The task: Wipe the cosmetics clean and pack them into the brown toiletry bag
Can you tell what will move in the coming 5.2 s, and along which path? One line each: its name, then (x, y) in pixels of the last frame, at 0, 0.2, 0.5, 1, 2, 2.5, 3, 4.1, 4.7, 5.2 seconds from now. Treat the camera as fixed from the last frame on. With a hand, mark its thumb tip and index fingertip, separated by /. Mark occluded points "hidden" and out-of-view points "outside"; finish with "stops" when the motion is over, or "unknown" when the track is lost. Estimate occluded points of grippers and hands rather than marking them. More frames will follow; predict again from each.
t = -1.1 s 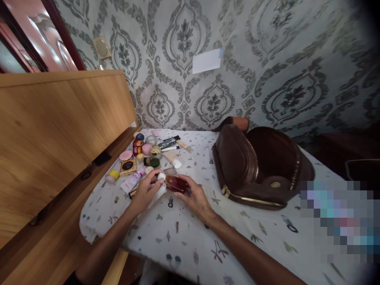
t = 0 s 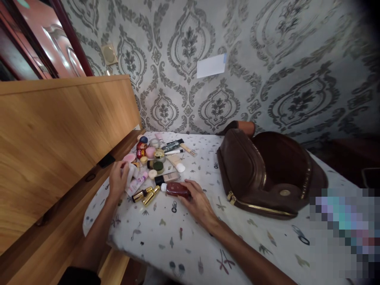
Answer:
white wipe: (130, 174) (132, 180) (131, 177) (115, 176) hidden hidden (173, 186) (192, 200) (184, 199) (187, 203)
red jar with gold lid: (142, 146) (142, 146) (142, 146) (142, 146) hidden hidden (178, 177) (201, 193) (199, 195) (198, 198)
dark red tube with white cap: (176, 189) (176, 189) (175, 189) (177, 189) (167, 190) stops
left hand: (128, 165)/(130, 165) (134, 174)/(137, 170) (129, 171)/(131, 169) (107, 168)/(109, 176) unknown
right hand: (181, 195)/(178, 184) (181, 196)/(178, 184) (181, 196)/(177, 184) (181, 196)/(177, 184) (175, 198)/(177, 185) (176, 198)/(179, 184) (177, 197)/(186, 170) (190, 200)/(196, 180) (187, 204)/(195, 184) (187, 206)/(192, 182)

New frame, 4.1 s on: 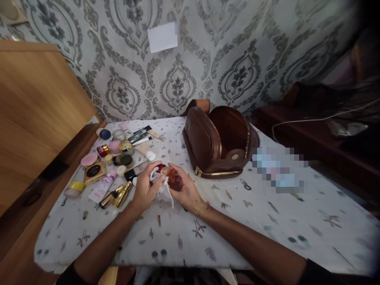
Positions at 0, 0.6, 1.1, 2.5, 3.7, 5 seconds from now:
white wipe: (164, 186) (156, 188) (159, 191) (150, 187) (154, 188) (162, 193)
red jar with gold lid: (172, 177) (169, 180) (169, 183) (166, 183) (167, 181) (170, 180)
left hand: (162, 174)/(162, 164) (154, 170)/(158, 164) (159, 177)/(162, 168) (154, 170)/(160, 174) (158, 173)/(161, 170) (166, 180)/(160, 166)
right hand: (163, 187)/(166, 165) (159, 193)/(165, 169) (161, 193)/(163, 168) (159, 195)/(163, 170) (160, 195)/(165, 166) (158, 197)/(164, 178)

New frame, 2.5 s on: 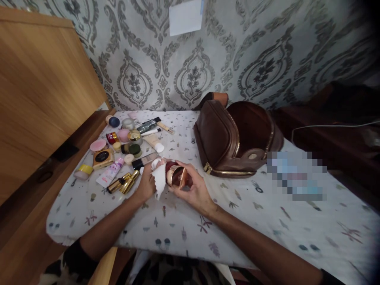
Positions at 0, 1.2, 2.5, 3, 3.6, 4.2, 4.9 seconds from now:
white wipe: (159, 177) (163, 179) (171, 185) (159, 177) (161, 181) (164, 183) (162, 178)
left hand: (165, 161)/(170, 166) (169, 165)/(171, 162) (176, 172)/(170, 158) (164, 162)/(167, 166) (165, 159)/(166, 168) (167, 162)/(172, 166) (166, 161)/(170, 166)
right hand: (168, 187)/(174, 162) (169, 187)/(175, 158) (167, 188)/(173, 170) (167, 186)/(173, 170) (166, 191)/(172, 162) (167, 190)/(173, 162) (167, 187)/(174, 173)

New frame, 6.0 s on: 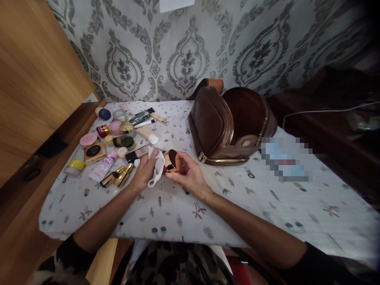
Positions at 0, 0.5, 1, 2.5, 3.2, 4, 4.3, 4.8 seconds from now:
white wipe: (157, 169) (169, 180) (170, 179) (164, 184) (164, 176) (161, 186) (166, 179) (159, 177)
left hand: (159, 149)/(166, 158) (177, 174)/(167, 151) (174, 169)/(167, 161) (166, 160)/(170, 153) (169, 164)/(162, 145) (162, 156)/(167, 153) (178, 176)/(166, 149) (178, 175)/(172, 154)
right hand: (165, 174)/(171, 156) (175, 161)/(173, 162) (182, 151)/(168, 165) (167, 172)/(172, 154) (164, 176)/(169, 155) (165, 179)/(170, 154) (178, 159)/(174, 158) (179, 151)/(170, 167)

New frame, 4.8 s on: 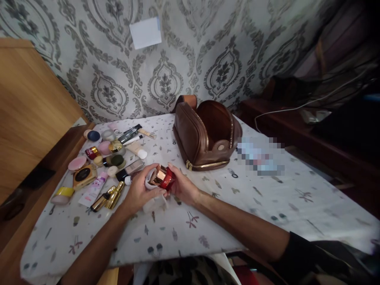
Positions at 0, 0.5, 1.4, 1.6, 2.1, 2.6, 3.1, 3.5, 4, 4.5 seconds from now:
white wipe: (152, 192) (150, 195) (143, 187) (144, 193) stops
red jar with gold lid: (163, 177) (164, 175) (169, 168) (167, 169) (173, 163) (195, 137) (215, 108) hidden hidden hidden
left hand: (166, 187)/(159, 167) (161, 181)/(156, 165) (155, 169)/(154, 156) (166, 172)/(164, 158) (175, 163)/(170, 155) (198, 134)/(187, 125) (220, 110)/(210, 108) (200, 125)/(198, 121) (198, 128)/(196, 124) (195, 127)/(193, 123)
right hand: (165, 162)/(159, 179) (159, 181)/(160, 171) (162, 177)/(165, 164) (161, 180)/(164, 163) (183, 171)/(182, 151) (214, 156)/(206, 142) (216, 161)/(210, 145) (218, 162)/(213, 145) (219, 161)/(212, 147) (220, 161)/(211, 149)

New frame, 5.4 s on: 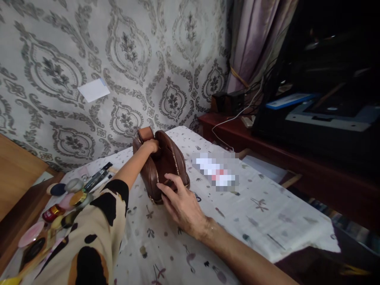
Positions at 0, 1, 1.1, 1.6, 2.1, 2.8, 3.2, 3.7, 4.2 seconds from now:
left hand: (159, 153)/(157, 149) (159, 153)/(157, 148) (160, 150)/(158, 145) (151, 137)/(152, 138) (94, 171)/(100, 173) (39, 205)/(50, 205) (75, 231)/(79, 226) (86, 231)/(90, 223) (98, 213)/(102, 213)
right hand: (166, 194)/(157, 184) (166, 193)/(157, 184) (166, 194)/(156, 184) (165, 192)/(157, 184) (106, 253)/(93, 229) (95, 277)/(88, 278) (116, 242)/(105, 226) (116, 238)/(107, 238) (117, 237)/(109, 240)

